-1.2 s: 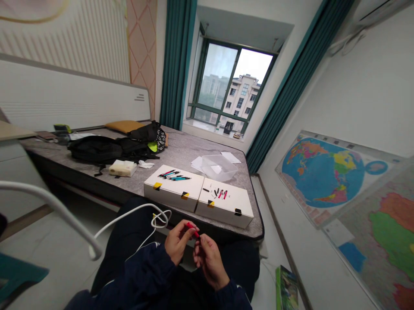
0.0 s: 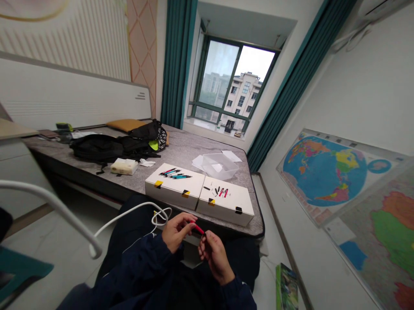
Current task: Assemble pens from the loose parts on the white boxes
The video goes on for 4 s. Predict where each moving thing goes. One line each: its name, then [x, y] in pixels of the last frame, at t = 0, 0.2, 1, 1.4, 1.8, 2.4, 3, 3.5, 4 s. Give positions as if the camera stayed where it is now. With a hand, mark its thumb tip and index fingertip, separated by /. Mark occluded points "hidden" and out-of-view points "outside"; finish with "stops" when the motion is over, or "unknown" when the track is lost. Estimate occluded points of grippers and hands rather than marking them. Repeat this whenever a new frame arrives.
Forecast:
red pen barrel with black end: [198, 229] [197, 230] [202, 232] [197, 234] [202, 232] [200, 235] [196, 236] [203, 240] [204, 242]
left hand: [195, 223]/[195, 223] [194, 222]/[191, 227] [197, 228]/[199, 230] [193, 222]/[184, 238] [200, 232]/[200, 231] [194, 223]/[187, 240] [197, 231]/[190, 243] [196, 233]/[193, 248] unknown
right hand: [207, 232]/[203, 241] [207, 231]/[203, 242] [214, 229]/[210, 243] [208, 231]/[206, 246] [214, 229]/[211, 243] [214, 230]/[209, 241] [214, 231]/[212, 232] [202, 247]/[199, 246] [196, 252]/[193, 252]

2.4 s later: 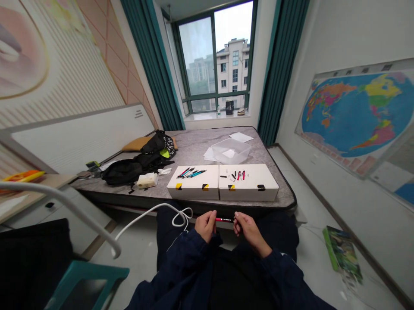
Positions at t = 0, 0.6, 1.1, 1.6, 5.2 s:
red pen barrel with black end: [222, 220] [219, 222] [225, 223] [226, 225] [247, 175]
left hand: [216, 211]/[215, 226] [221, 217]/[219, 228] [223, 218]/[222, 232] unknown
right hand: [236, 212]/[235, 223] [237, 213]/[236, 214] [228, 229]/[225, 229] [225, 235]/[223, 236] [221, 239]/[220, 241]

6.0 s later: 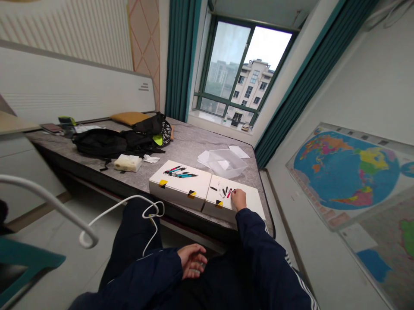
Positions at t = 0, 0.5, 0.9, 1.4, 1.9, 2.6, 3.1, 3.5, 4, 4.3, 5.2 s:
teal pen: [188, 176] [188, 176] [188, 176] [190, 178] [192, 176] [194, 177] [196, 179] stops
left hand: [202, 243]/[203, 250] [198, 187]/[201, 184] [195, 179]/[198, 176] [195, 178]/[199, 174] [194, 179]/[198, 176] [194, 179]/[199, 177] [195, 180]/[201, 177] stops
right hand: [233, 192]/[233, 195] [223, 198]/[221, 199] [207, 188]/[205, 190] [204, 182]/[202, 185] [197, 177]/[195, 179] [200, 175]/[198, 180] [205, 173]/[202, 180] unknown

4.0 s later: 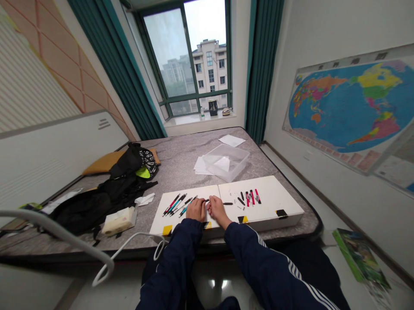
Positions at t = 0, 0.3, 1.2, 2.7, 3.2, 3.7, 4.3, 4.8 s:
right hand: [209, 195]/[209, 204] [209, 195]/[210, 203] [209, 195]/[210, 203] [238, 195]/[236, 196] [229, 193]/[229, 194] [206, 198]/[209, 205] [209, 198]/[211, 204] [210, 197]/[212, 204]

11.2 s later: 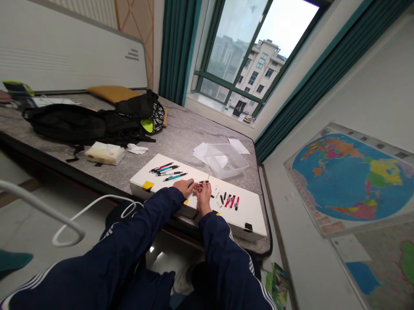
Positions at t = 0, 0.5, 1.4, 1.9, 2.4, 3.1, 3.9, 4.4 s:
black pen grip section: [204, 182] [203, 182] [203, 181] [227, 198] stops
right hand: [204, 181]/[202, 184] [202, 181]/[202, 185] [204, 181]/[203, 184] [228, 198]/[229, 201] [223, 185]/[225, 189] [224, 175]/[224, 178] [226, 187]/[230, 192] [197, 182]/[196, 184]

